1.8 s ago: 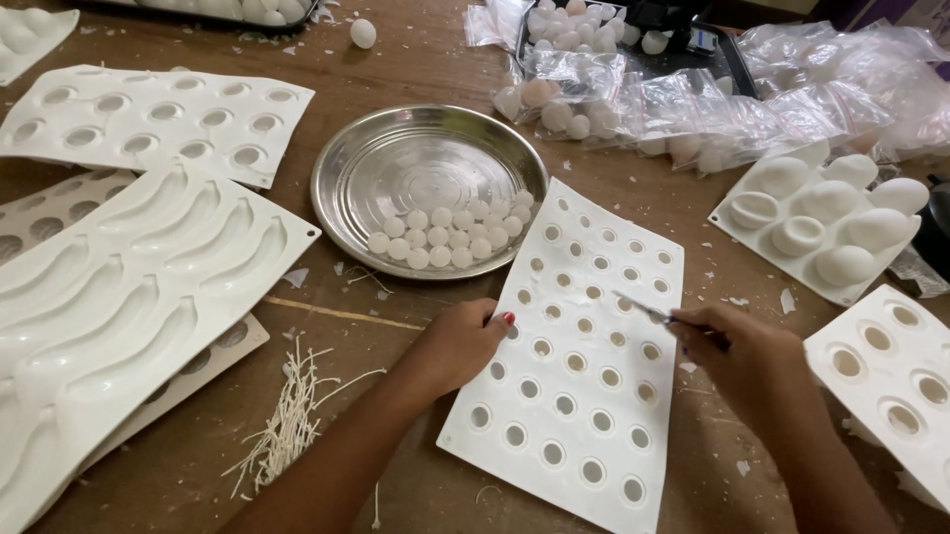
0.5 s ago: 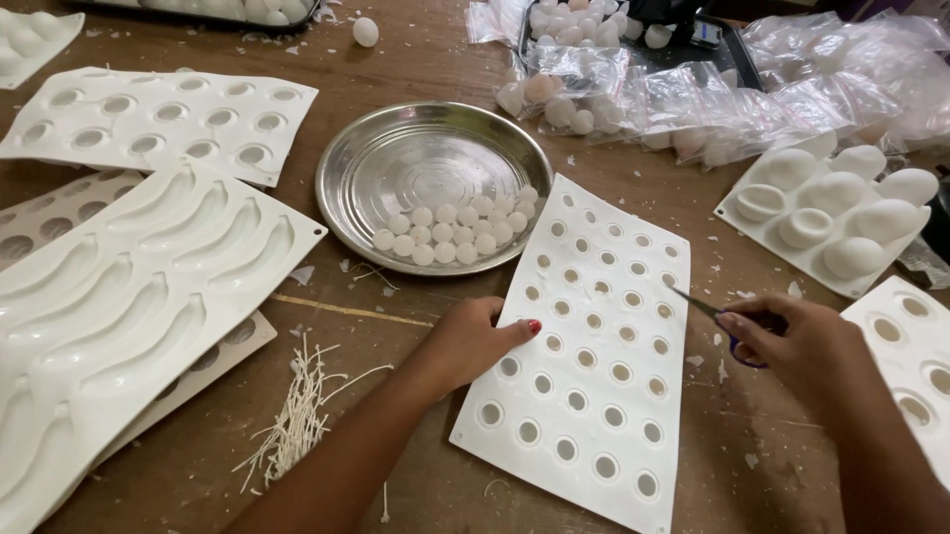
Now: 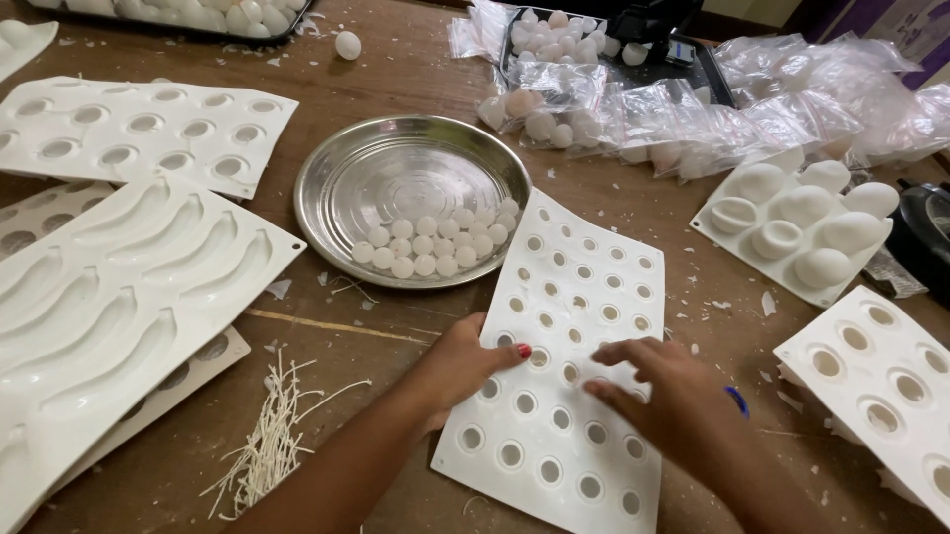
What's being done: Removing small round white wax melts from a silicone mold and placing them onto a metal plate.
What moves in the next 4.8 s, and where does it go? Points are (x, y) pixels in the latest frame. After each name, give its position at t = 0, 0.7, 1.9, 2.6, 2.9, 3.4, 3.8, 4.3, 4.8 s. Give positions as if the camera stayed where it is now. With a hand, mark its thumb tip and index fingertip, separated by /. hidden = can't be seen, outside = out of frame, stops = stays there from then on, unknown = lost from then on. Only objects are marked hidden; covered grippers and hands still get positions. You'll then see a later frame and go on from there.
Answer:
white silicone mold with small round cavities: (564, 363) (573, 349) (570, 351) (571, 358) (577, 351) (572, 356) (565, 312) (565, 358) (569, 348)
small round white wax melt: hidden (570, 352) (556, 363) (559, 369) (578, 374) (462, 245) (342, 224) (350, 231) (350, 231)
left hand: (529, 352)/(518, 339) (545, 346)/(528, 349) (541, 340)/(544, 351) (540, 347)/(542, 358) (533, 352)/(524, 368) (522, 336)/(502, 365) (513, 340)/(495, 337) (523, 374)/(487, 353) (541, 349)/(540, 348)
right hand: (582, 393)/(592, 362) (573, 381)/(592, 350) (562, 390)/(582, 365) (550, 401)/(560, 335) (574, 393)/(583, 362) (457, 255)/(471, 233) (335, 233)/(342, 216) (591, 324)/(589, 309) (564, 414)/(571, 352)

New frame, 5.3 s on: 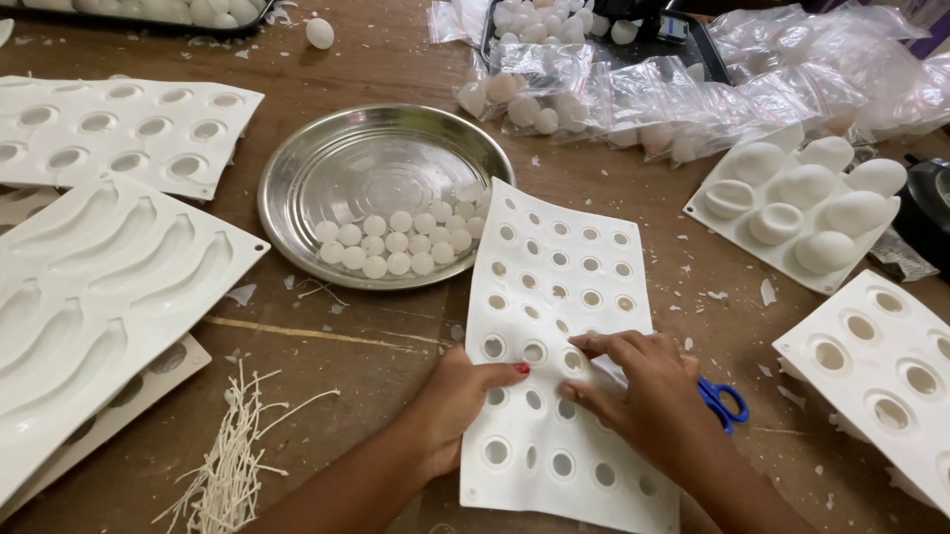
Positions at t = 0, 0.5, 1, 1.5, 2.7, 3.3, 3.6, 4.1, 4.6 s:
white silicone mold with small round cavities: (564, 356) (573, 347) (565, 337) (552, 343) (557, 341) (563, 348) (564, 350) (555, 343) (557, 340)
left hand: (521, 375)/(522, 359) (582, 353)/(571, 355) (554, 345)/(555, 349) (548, 349)/(547, 339) (553, 334)/(562, 347) (559, 342)/(560, 334) (561, 338)/(562, 336) (559, 334)/(563, 347) (561, 333)/(559, 326)
right hand: (564, 402)/(575, 343) (570, 385)/(592, 347) (571, 377)/(591, 327) (588, 382)/(584, 340) (594, 375)/(593, 329) (604, 380)/(591, 341) (603, 378)/(588, 342) (561, 379)/(590, 341) (583, 355)/(590, 338)

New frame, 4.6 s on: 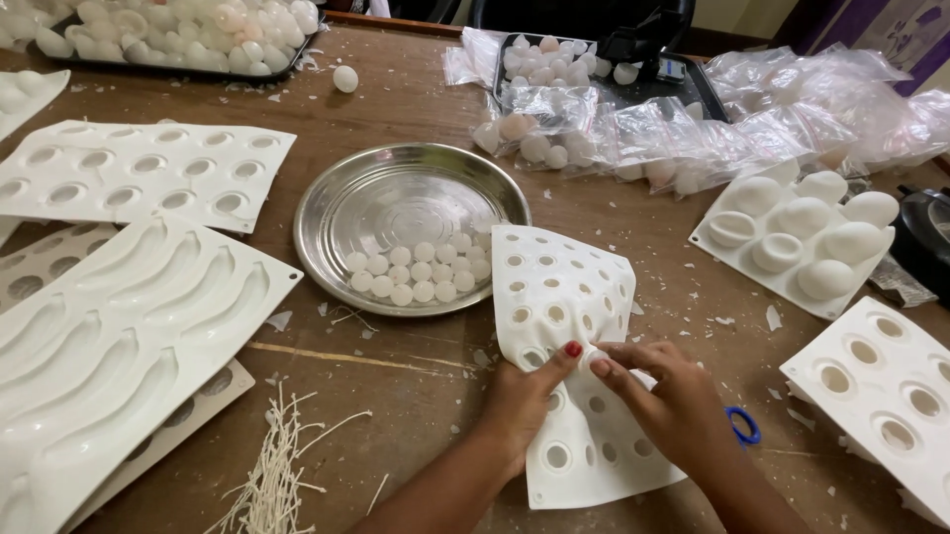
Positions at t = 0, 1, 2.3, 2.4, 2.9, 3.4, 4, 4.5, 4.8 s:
white silicone mold with small round cavities: (572, 356) (589, 380) (582, 366) (578, 345) (587, 372) (589, 367) (598, 377) (582, 348) (598, 345)
small round white wax melt: (592, 357) hidden (461, 222) (428, 220) (418, 238) stops
left hand: (575, 349)/(572, 343) (586, 370)/(570, 379) (540, 367)/(494, 327) (543, 367)/(496, 329) (542, 363)/(504, 305) (548, 356)/(519, 290) (563, 355)/(529, 346) (558, 428)/(559, 444) (592, 401)/(583, 400)
right hand: (596, 370)/(601, 355) (600, 412)/(610, 371) (455, 212)/(460, 212) (415, 215)/(429, 209) (529, 240)/(528, 224) (662, 374)/(685, 362) (651, 459)/(628, 403) (641, 400)/(636, 377) (628, 471)/(620, 463)

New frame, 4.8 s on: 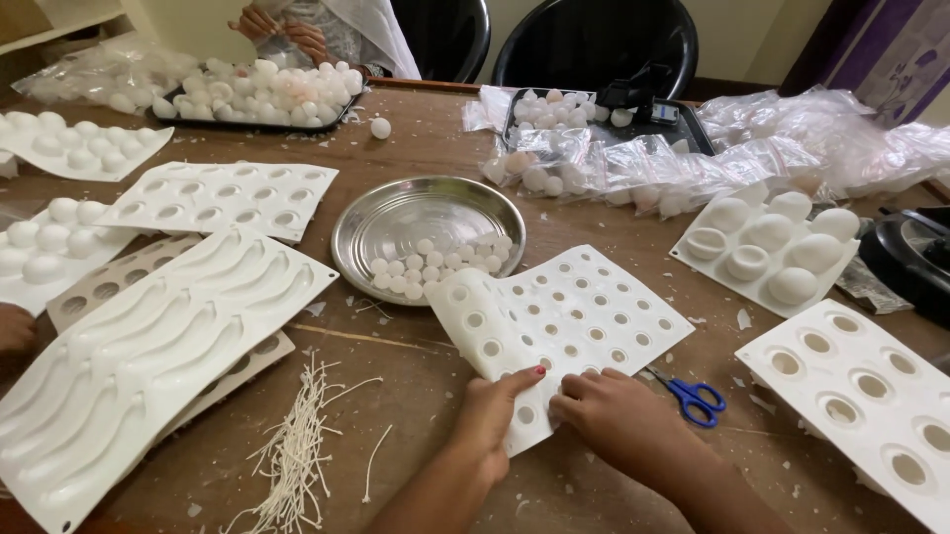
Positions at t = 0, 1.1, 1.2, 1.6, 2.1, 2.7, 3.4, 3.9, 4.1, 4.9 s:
white silicone mold with small round cavities: (546, 326) (551, 318) (549, 317) (536, 315) (533, 315) (528, 316) (527, 314) (524, 316) stops
small round white wax melt: hidden (554, 350) (550, 347) (542, 346) (544, 354) (534, 360) (535, 354) (541, 355) (544, 356) (550, 354)
left hand: (537, 368)/(539, 376) (543, 340)/(545, 343) (533, 339)/(536, 341) (518, 336)/(522, 338) (518, 340)/(524, 338) (519, 336)/(524, 338) (521, 331)/(528, 342) (524, 335)/(526, 337) (523, 334)/(527, 341) (527, 341)/(535, 344)
right hand: (569, 429)/(564, 423) (552, 373)/(570, 353) (548, 370)/(567, 355) (543, 372)/(557, 357) (549, 377)/(555, 368) (543, 383)/(554, 367) (549, 375)/(549, 351) (534, 372)/(556, 350) (546, 370)/(559, 358) (550, 365)/(561, 357)

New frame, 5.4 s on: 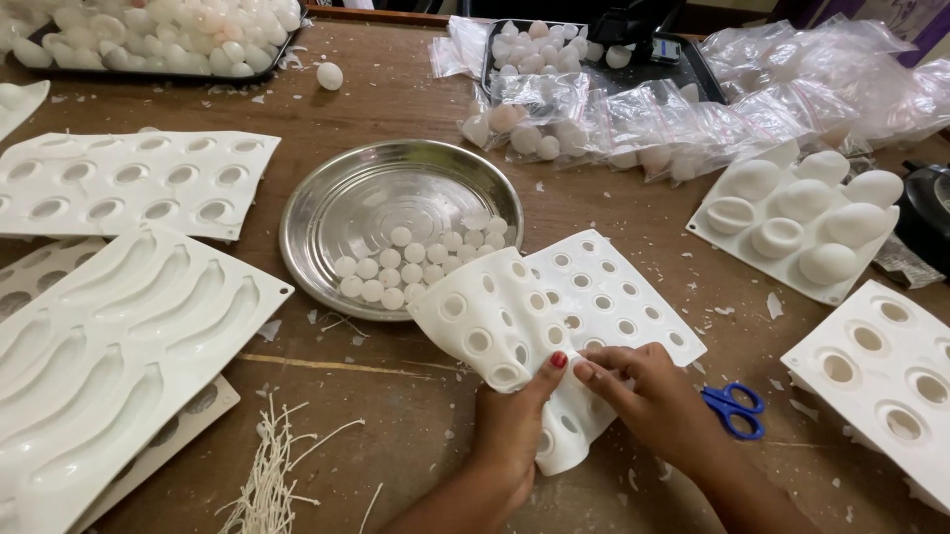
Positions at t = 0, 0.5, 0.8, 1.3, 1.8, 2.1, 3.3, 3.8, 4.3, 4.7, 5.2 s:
white silicone mold with small round cavities: (549, 326) (559, 328) (558, 331) (568, 339) (565, 356) (577, 345) hidden hidden (585, 361) (577, 331) (591, 325)
small round white wax melt: (582, 365) (592, 372) (593, 368) (629, 361) (536, 245) (448, 209) (496, 208) stops
left hand: (557, 360)/(556, 362) (566, 365)/(568, 357) (564, 366)/(566, 363) (567, 376)/(566, 371) (569, 410)/(567, 400) (578, 413)/(570, 403) unknown
right hand: (582, 373)/(582, 364) (590, 380)/(596, 364) (595, 387)/(585, 354) (636, 362)/(631, 354) (539, 256)/(542, 241) (445, 219)/(449, 201) (502, 207)/(495, 206) (496, 193)/(488, 184) (560, 269)/(545, 259) (628, 424)/(633, 383) (653, 414)/(643, 372)

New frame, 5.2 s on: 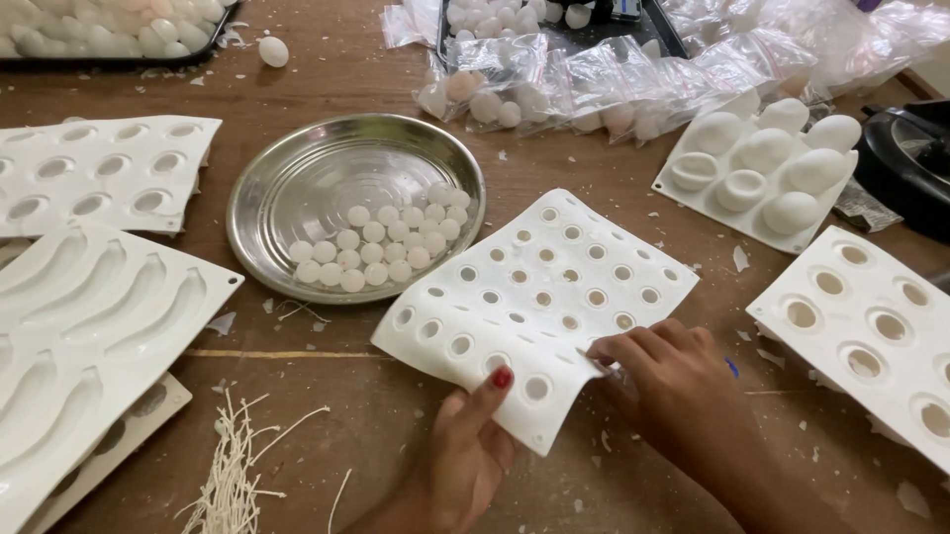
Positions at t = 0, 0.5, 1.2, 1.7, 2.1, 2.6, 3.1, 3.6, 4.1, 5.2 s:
white silicone mold with small round cavities: (537, 309) (533, 316) (534, 327) (537, 322) (538, 321) (534, 319) stops
small round white wax melt: hidden hidden (546, 378) (535, 375) (541, 378) (523, 376) (532, 378) stops
left hand: (506, 374)/(529, 374) (564, 398)/(558, 371) (522, 390)/(521, 365) (507, 364)/(510, 347) (512, 370)/(516, 355) (505, 353)/(509, 349) (504, 352)/(527, 362) (505, 352)/(512, 350) (503, 355)/(522, 354) (511, 359)/(509, 343)
right hand: (604, 392)/(592, 351) (582, 414)/(567, 390) (557, 407)/(570, 365) (554, 400)/(569, 377) (567, 397)/(563, 376) (551, 402)/(547, 377) (563, 394)/(555, 369) (558, 391)/(551, 375) (556, 395)/(555, 382) (534, 395)/(544, 381)

